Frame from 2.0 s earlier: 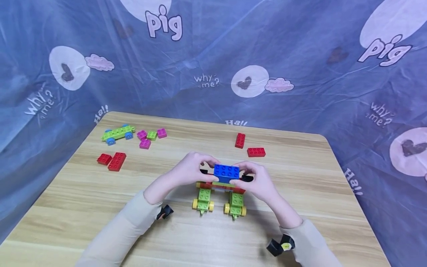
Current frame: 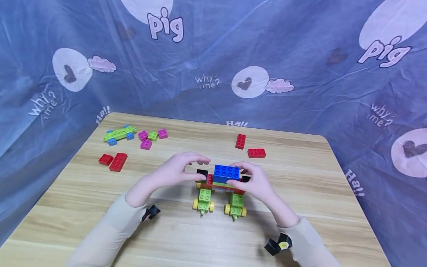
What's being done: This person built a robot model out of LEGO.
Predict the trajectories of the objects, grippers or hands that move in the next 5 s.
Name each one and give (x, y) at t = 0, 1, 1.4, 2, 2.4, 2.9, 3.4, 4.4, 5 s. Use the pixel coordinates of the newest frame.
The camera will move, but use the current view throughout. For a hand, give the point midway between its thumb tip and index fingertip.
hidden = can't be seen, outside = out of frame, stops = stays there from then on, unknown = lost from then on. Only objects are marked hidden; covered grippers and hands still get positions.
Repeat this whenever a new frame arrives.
red 2x4 brick: (118, 162) (118, 162) (118, 162) (118, 162) (118, 162) (118, 161) (117, 161) (140, 159) (168, 157)
left hand: (212, 171) (146, 148) (126, 146) (122, 155) (123, 159) (121, 164) (122, 164) (146, 160) (172, 158)

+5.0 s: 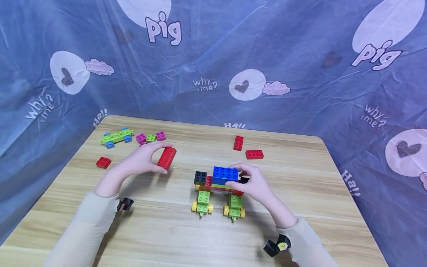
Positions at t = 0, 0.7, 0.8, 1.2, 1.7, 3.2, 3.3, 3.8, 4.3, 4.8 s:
red 2x4 brick: (167, 158) (192, 161) (196, 163) (208, 167) (215, 170) (218, 166) (218, 166) (218, 162) (216, 162) (216, 165)
left hand: (171, 159) (199, 163) (203, 164) (216, 169) (224, 173) (220, 171) (220, 171) (221, 166) (218, 164) (218, 168)
right hand: (231, 178) (231, 177) (231, 177) (231, 175) (230, 169) (230, 167) (230, 166) (230, 164) (228, 160) (226, 166)

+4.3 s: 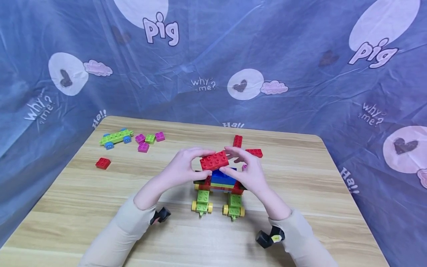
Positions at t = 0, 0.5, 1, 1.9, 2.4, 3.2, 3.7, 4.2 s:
right hand: (226, 159) (225, 165) (223, 169) stops

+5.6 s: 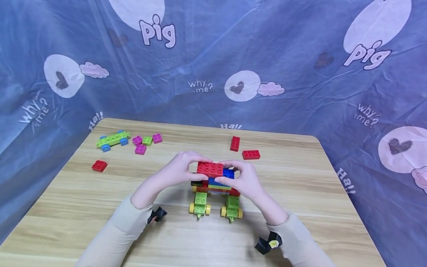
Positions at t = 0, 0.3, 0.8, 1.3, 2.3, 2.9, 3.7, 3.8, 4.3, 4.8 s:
right hand: (221, 173) (220, 174) (220, 173) (220, 174) (221, 175) (221, 175) (220, 173) (222, 171) (250, 153) (268, 142)

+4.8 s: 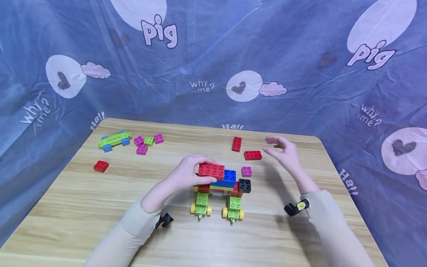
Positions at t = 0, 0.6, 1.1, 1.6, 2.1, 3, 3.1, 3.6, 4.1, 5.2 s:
red 2x4 brick: (253, 155) (253, 155) (253, 155) (253, 155) (252, 155) (253, 151) (254, 150) (253, 145) (252, 144) (243, 165)
right hand: (270, 143) (263, 146) (260, 151) (256, 155) (256, 156) (257, 153) (258, 151) (257, 146) (251, 149) (240, 170)

